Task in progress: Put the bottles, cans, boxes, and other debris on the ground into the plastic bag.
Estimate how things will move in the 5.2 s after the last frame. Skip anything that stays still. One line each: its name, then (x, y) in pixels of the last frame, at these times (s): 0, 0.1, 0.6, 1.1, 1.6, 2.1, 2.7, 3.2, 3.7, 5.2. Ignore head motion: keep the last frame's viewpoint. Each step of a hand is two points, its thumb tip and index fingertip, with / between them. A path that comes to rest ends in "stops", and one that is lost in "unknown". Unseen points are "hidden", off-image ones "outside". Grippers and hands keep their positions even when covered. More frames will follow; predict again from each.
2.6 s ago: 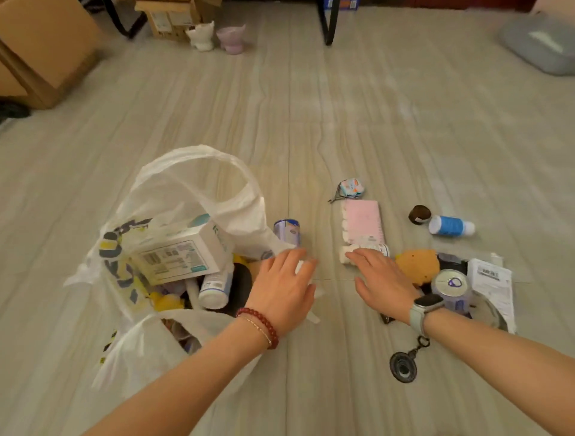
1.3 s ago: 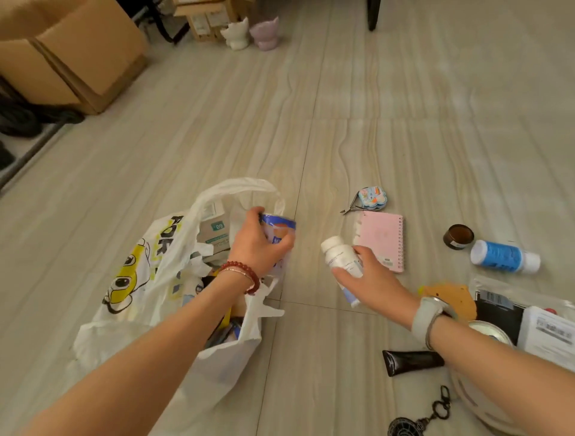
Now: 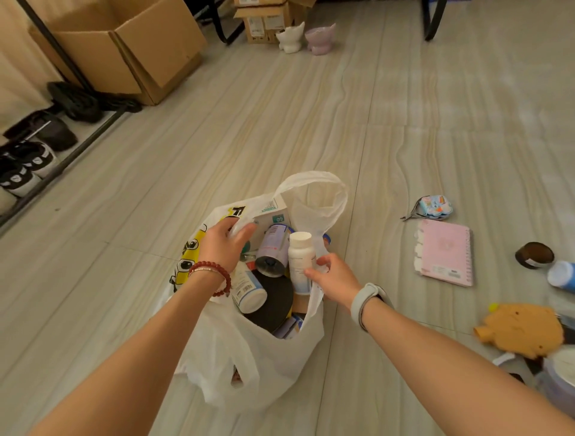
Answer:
white plastic bag: (256, 292) (254, 295) (230, 268) (273, 261) (289, 275) (297, 269) (297, 269) (297, 269) (297, 269) (297, 282)
lavender pull-tab can: hidden hidden (322, 253) (322, 253) (322, 253) (421, 230) (405, 237) (352, 220) (313, 243) (316, 247)
pink spiral notebook: (444, 253) (444, 253) (444, 253) (444, 253) (444, 253) (444, 253) (440, 254) (423, 232) (364, 230) (368, 257)
left hand: (249, 218)/(245, 217) (237, 217)/(239, 217) (114, 195)/(142, 205) (188, 200)/(204, 221) (252, 211)/(224, 179) (429, 211)/(420, 192) (411, 248)/(401, 212) (354, 236)/(349, 194) (297, 256)/(293, 226) (276, 245)/(273, 255)
right hand: (303, 267)/(313, 258) (308, 268)/(312, 265) (317, 195)/(315, 192) (351, 178)/(346, 171) (349, 273)/(336, 271) (464, 257)/(467, 249) (437, 269)/(471, 273) (443, 239)/(442, 231) (380, 225)/(381, 201) (369, 252)/(374, 258)

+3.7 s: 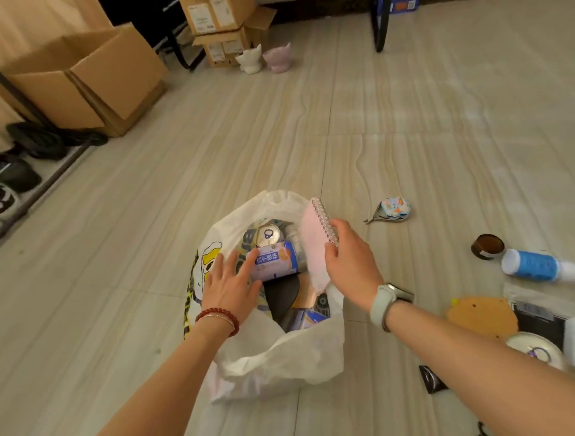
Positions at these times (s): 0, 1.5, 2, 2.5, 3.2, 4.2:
white plastic bag: (265, 301) (268, 301) (257, 296) (254, 321) (229, 324) (250, 314)
lavender pull-tab can: (274, 261) (285, 300) stops
pink spiral notebook: (317, 243) (333, 266) (313, 264) (250, 326) hidden (229, 304)
left hand: (259, 275)/(253, 245) (232, 269)/(231, 279) (284, 338)/(275, 298) (253, 330)/(257, 301) (170, 286)/(179, 286) (162, 287)/(176, 291)
right hand: (329, 237)/(329, 213) (332, 262)/(339, 267) (328, 266)/(330, 272) (296, 320)/(296, 322) (252, 287)/(258, 296) (349, 196)/(355, 213)

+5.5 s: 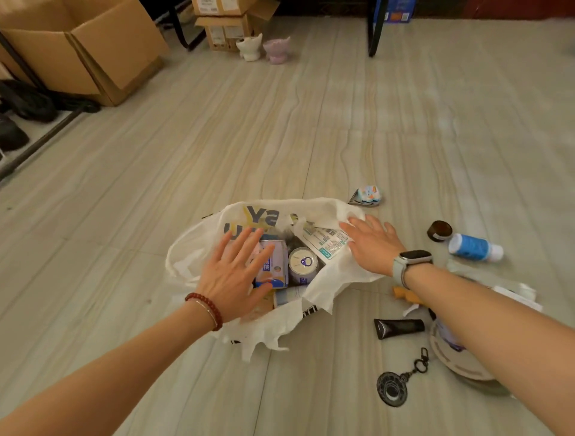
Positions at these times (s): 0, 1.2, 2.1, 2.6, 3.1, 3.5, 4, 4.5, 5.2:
white plastic bag: (274, 270) (255, 274) stops
lavender pull-tab can: (451, 335) (417, 262) (301, 233) stops
black squeeze tube: (399, 327) (355, 283) hidden hidden hidden hidden hidden hidden hidden
black round keychain: (394, 387) (394, 387) (394, 387) (394, 387) (412, 370) (361, 328) (224, 250) (215, 309) (215, 309)
round coasters with cartoon face: (463, 355) (463, 355) (463, 355) (463, 355) (466, 353) (415, 286) (297, 234) (255, 300) (255, 300)
left hand: (268, 288)/(267, 247) (350, 294)/(345, 284) (280, 247)/(282, 231) (387, 333)/(386, 309) (392, 379)/(396, 364) (375, 322)/(380, 319) (233, 245)/(240, 244) (250, 249)/(253, 238) (422, 297)/(432, 272)
right hand: (350, 239)/(339, 220) (407, 259)/(410, 226) (322, 240)/(312, 216) (428, 295)/(425, 281) (469, 343)/(479, 318) (404, 261)/(395, 257) (302, 209)/(291, 204) (301, 233)/(283, 223) (435, 295)/(449, 256)

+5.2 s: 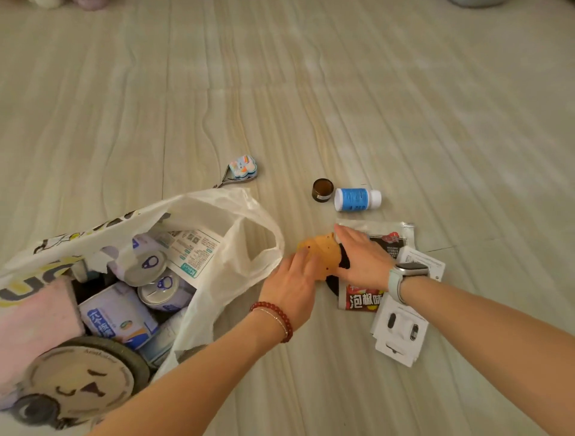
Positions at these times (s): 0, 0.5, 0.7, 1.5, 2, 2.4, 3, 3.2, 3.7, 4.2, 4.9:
orange plush toy: (322, 253) (336, 267) (318, 286) (139, 246) (101, 307) (136, 322) (155, 328) (143, 326) outside stops
silver and black snack pouch: (376, 265) (379, 264) (378, 262) (266, 235) (260, 335) (287, 344) (289, 366) (289, 362) (284, 359) (316, 327) (136, 153)
left hand: (310, 279)/(316, 247) (341, 291)/(324, 238) (317, 312)/(309, 250) (187, 274)/(113, 197) (141, 332)/(81, 260) (167, 348)/(122, 274) (180, 355)/(144, 284) (165, 354)/(129, 284) (112, 350)/(88, 297) (141, 347)/(126, 298) (78, 314)/(71, 269)
right hand: (326, 269)/(332, 220) (363, 293)/(366, 278) (351, 282)/(356, 283) (272, 199)/(262, 203) (221, 282)/(259, 220) (286, 319)/(289, 285) (294, 353)/(307, 310) (292, 355)/(312, 317) (294, 351)/(317, 320) (327, 308)/(326, 300) (206, 175)/(218, 158)

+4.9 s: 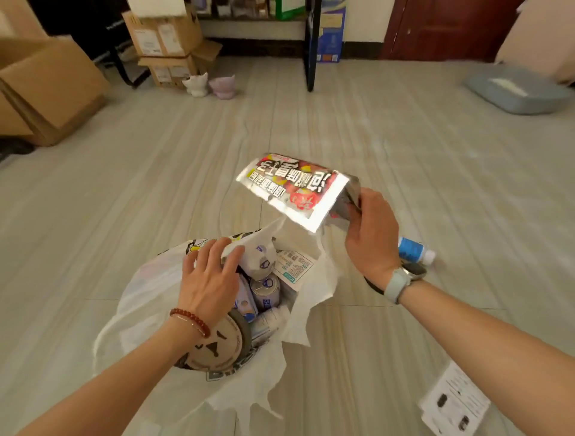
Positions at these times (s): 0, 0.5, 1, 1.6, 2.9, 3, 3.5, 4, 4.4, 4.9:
white plastic bag: (220, 315) (229, 324) (242, 301) (178, 313) (178, 313) (178, 313) (178, 313) (178, 313) (237, 311) (231, 318)
silver and black snack pouch: (296, 189) (248, 271) (197, 291) (196, 298) stops
black round mat: (384, 271) (384, 271) (384, 271) (384, 271) (400, 267) (407, 269) (308, 313) (182, 305) (146, 318) (146, 318)
flat white product box: (456, 400) (456, 400) (456, 400) (456, 400) (426, 350) (413, 346) (388, 299) (241, 302) (195, 292) (231, 289)
left hand: (227, 282)/(233, 251) (158, 253)/(156, 258) (151, 235)/(148, 235) (305, 251)/(305, 234) (399, 267)/(397, 255) (404, 262)/(403, 252) (314, 294)/(316, 276) (171, 283)/(169, 265) (137, 270)/(126, 258) (167, 266)/(147, 245)
right hand: (350, 202)/(349, 196) (268, 250)/(263, 246) (206, 277)/(217, 262) (343, 276)/(335, 262) (408, 342)/(427, 326) (400, 338)/(420, 324) (379, 305)/(396, 274) (258, 332)/(254, 296) (200, 309)/(192, 287) (247, 324)/(226, 293)

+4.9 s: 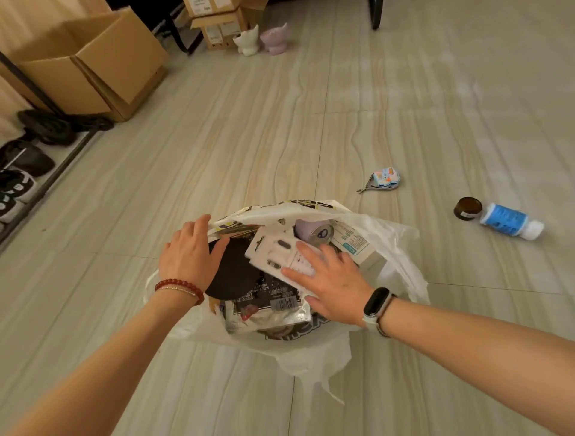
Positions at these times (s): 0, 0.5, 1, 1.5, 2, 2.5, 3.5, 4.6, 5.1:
white plastic bag: (287, 283) (291, 284) (241, 290) (241, 290) (241, 290) (241, 290) (241, 290) (266, 278) (272, 286)
flat white product box: (287, 260) (237, 285) (253, 289) stops
small colorful cartoon case: (385, 177) (385, 177) (385, 177) (391, 178) (395, 173) (381, 209) (312, 265) (329, 313) (329, 313)
white bottle with blue label: (510, 221) (510, 221) (510, 221) (490, 218) (491, 221) (505, 224) (337, 312) (371, 312) (363, 326)
left hand: (225, 234)/(206, 213) (208, 227)/(202, 219) (354, 190)/(349, 170) (399, 185)/(392, 160) (403, 180)/(392, 164) (392, 230)/(392, 178) (305, 299)/(303, 266) (293, 331)/(298, 329) (309, 372)/(318, 364)
right hand: (304, 296)/(282, 264) (255, 306)/(238, 280) (426, 206)/(420, 182) (482, 223)/(498, 210) (485, 228)/(502, 210) (488, 216)/(498, 218) (345, 306)/(338, 275) (397, 307)/(392, 292) (369, 332)/(361, 291)

